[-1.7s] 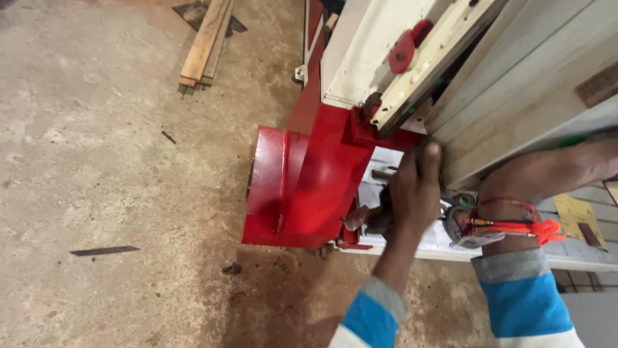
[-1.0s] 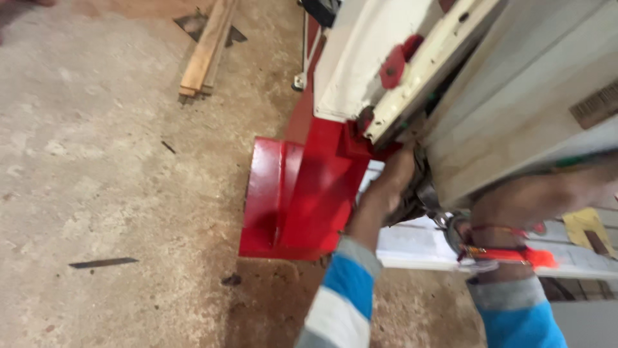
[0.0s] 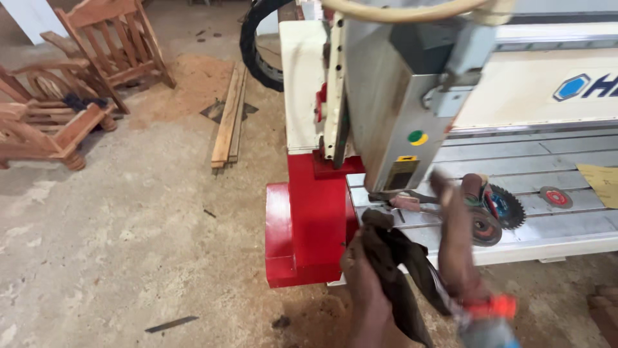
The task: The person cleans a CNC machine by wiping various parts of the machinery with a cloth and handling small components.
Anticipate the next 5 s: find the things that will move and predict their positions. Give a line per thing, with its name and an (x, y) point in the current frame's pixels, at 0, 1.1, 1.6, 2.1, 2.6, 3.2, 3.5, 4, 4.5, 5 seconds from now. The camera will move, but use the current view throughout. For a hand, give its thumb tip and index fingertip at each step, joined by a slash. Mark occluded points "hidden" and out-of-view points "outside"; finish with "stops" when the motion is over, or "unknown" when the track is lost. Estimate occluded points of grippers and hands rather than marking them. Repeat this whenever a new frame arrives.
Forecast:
dark olive cloth: (398, 266) (403, 226) (397, 224) (401, 222) (412, 205) (432, 216) (433, 225) (412, 239) (409, 230) (407, 240)
left hand: (365, 233)/(380, 229) (448, 144)/(386, 96) (445, 143)/(387, 98) (449, 143)/(390, 102) (453, 144)/(397, 126) (425, 182)/(397, 180) (407, 192)/(381, 184) (399, 231)/(381, 220) (409, 249)/(390, 238) (393, 256)/(377, 243)
right hand: (425, 198)/(421, 178) (425, 155)/(402, 157) (412, 163)/(393, 167) (411, 152)/(388, 153) (399, 153)/(376, 160) (432, 160)/(410, 155) (431, 183)/(408, 174) (419, 200)/(400, 199) (426, 178)/(401, 178) (412, 206)/(402, 212)

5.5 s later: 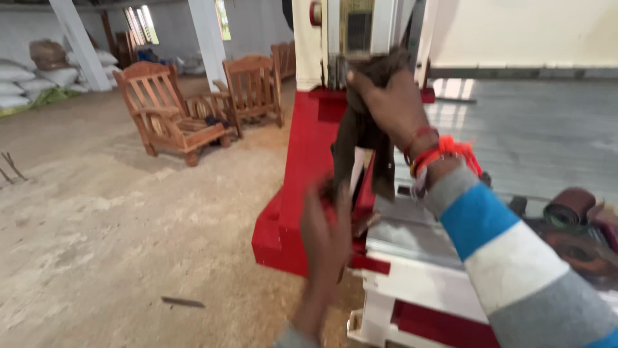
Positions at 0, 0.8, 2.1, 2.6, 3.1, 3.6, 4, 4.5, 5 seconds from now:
dark olive cloth: (365, 121) (376, 135) (406, 197) (369, 226) (391, 211) (356, 200) (318, 121) (354, 140) (389, 210)
left hand: (350, 183)/(335, 174) (410, 34)/(338, 2) (371, 170)/(357, 162) (345, 201)/(336, 211) (372, 213)/(379, 206) (382, 206)/(379, 193) (374, 108)/(338, 97) (362, 111)/(344, 91) (392, 180)/(393, 171)
right hand: (351, 83)/(355, 84) (350, 88)/(356, 81) (399, 177)/(393, 165) (407, 217)/(407, 216) (375, 203)/(364, 195) (390, 204)/(381, 193) (422, 191)/(420, 187) (398, 227)/(402, 223) (441, 216)/(420, 204)

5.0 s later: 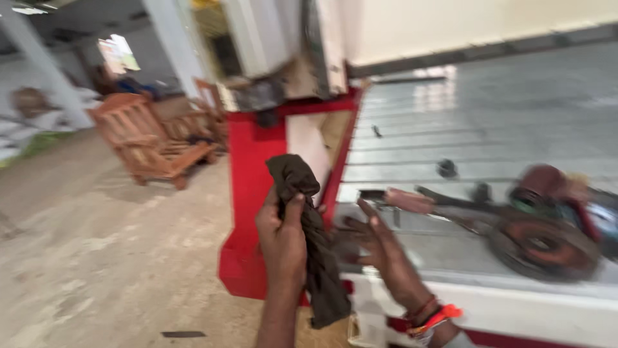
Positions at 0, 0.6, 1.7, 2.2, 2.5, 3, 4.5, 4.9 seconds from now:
dark olive cloth: (307, 232) (469, 224) (467, 213) stops
dark folded sandpaper with tan backing: (373, 195) (373, 195) (373, 195) (371, 173) (357, 217) (369, 226) stops
worn reddish-brown sandpaper scrap: hidden (333, 242) (363, 230) (350, 231) (344, 232) stops
left hand: (306, 199)/(310, 186) (363, 248)/(369, 242) (383, 242)/(364, 219) (369, 227)/(343, 208) (336, 212)/(342, 209) (340, 218)/(349, 213) (341, 223)/(343, 209) (346, 221)/(346, 219)
right hand: (374, 225)/(359, 210) (472, 175)/(477, 158) (401, 210)/(400, 197) (364, 182)/(367, 180) (354, 213)/(358, 207) (367, 213)/(363, 209) (373, 206)/(366, 214) (371, 208)/(366, 217)

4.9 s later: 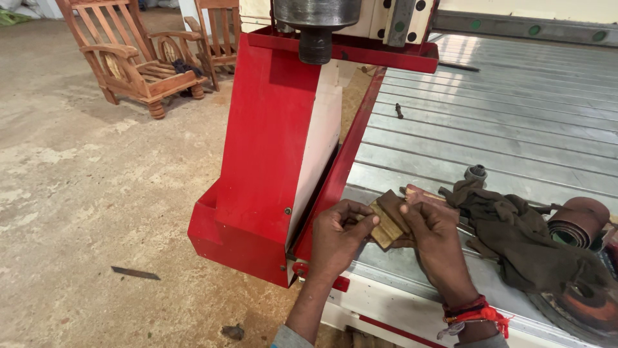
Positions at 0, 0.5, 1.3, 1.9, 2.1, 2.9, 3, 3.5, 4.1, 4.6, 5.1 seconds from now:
left hand: (373, 216)/(373, 214) (369, 222)/(373, 201) (376, 220)/(378, 208) (369, 215)/(372, 205) (365, 212)/(368, 200) (370, 211)/(367, 206) (370, 211)/(370, 207) (381, 211)/(384, 203) (387, 210)/(388, 205) (379, 209)/(389, 201) (390, 210)/(388, 198)
right hand: (407, 207)/(394, 215) (427, 204)/(416, 198) (411, 215)/(412, 206) (388, 234)/(395, 207) (406, 221)/(410, 196) (393, 222)/(394, 213) (392, 224)/(399, 217) (401, 216)/(400, 214) (408, 214)/(399, 216) (414, 211)/(402, 213) (408, 214)/(400, 212)

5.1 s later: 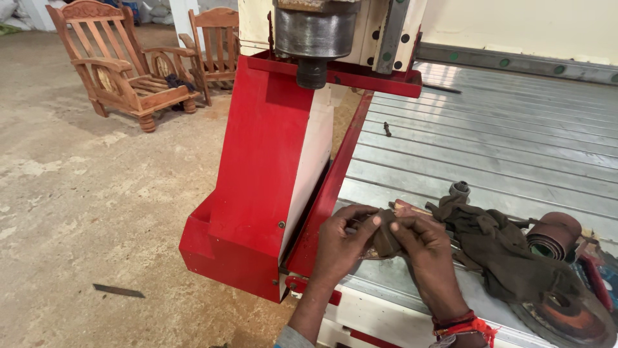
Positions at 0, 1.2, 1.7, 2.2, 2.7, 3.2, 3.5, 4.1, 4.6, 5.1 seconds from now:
dark folded sandpaper with tan backing: (385, 234) (376, 231) (372, 208) (386, 0) (373, 9) (363, 13) (366, 6) (352, 28) (345, 29) (346, 34)
left hand: (380, 223)/(378, 212) (372, 224)/(371, 209) (345, 185)/(327, 158) (332, 86)/(336, 71) (323, 96)/(330, 93) (321, 98)/(325, 95) (318, 94)/(332, 78) (296, 20)/(294, 6) outside outside
right hand: (396, 227)/(389, 225) (382, 236)/(381, 226) (383, 207)/(373, 210) (373, 46)/(388, 1) (382, 37)/(372, 9) (363, 61)/(369, 22) (348, 63)/(374, 12) (333, 85)/(361, 20) (327, 82)/(345, 23) (334, 84)/(350, 23)

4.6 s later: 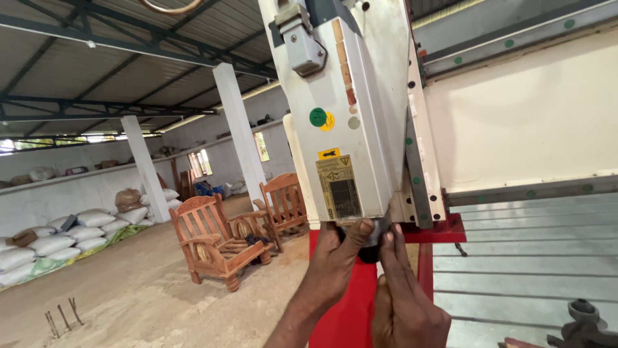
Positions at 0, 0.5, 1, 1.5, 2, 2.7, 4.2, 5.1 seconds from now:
dark folded sandpaper with tan backing: (388, 228) (390, 231) (386, 223) (391, 225) (386, 222) (413, 222) (383, 230) (386, 227)
left hand: (362, 221)/(359, 197) (364, 223)/(362, 200) (362, 222)/(359, 200) (365, 222)/(367, 210) (363, 223)/(360, 199) (362, 224)/(361, 203) (364, 223)/(365, 205) (363, 222)/(362, 201)
right hand: (387, 265)/(387, 226) (393, 264)/(390, 225) (396, 258)/(392, 218) (404, 248)/(401, 212) (399, 242)/(396, 204) (418, 248)/(413, 220) (399, 257)/(388, 232) (398, 255)/(390, 231)

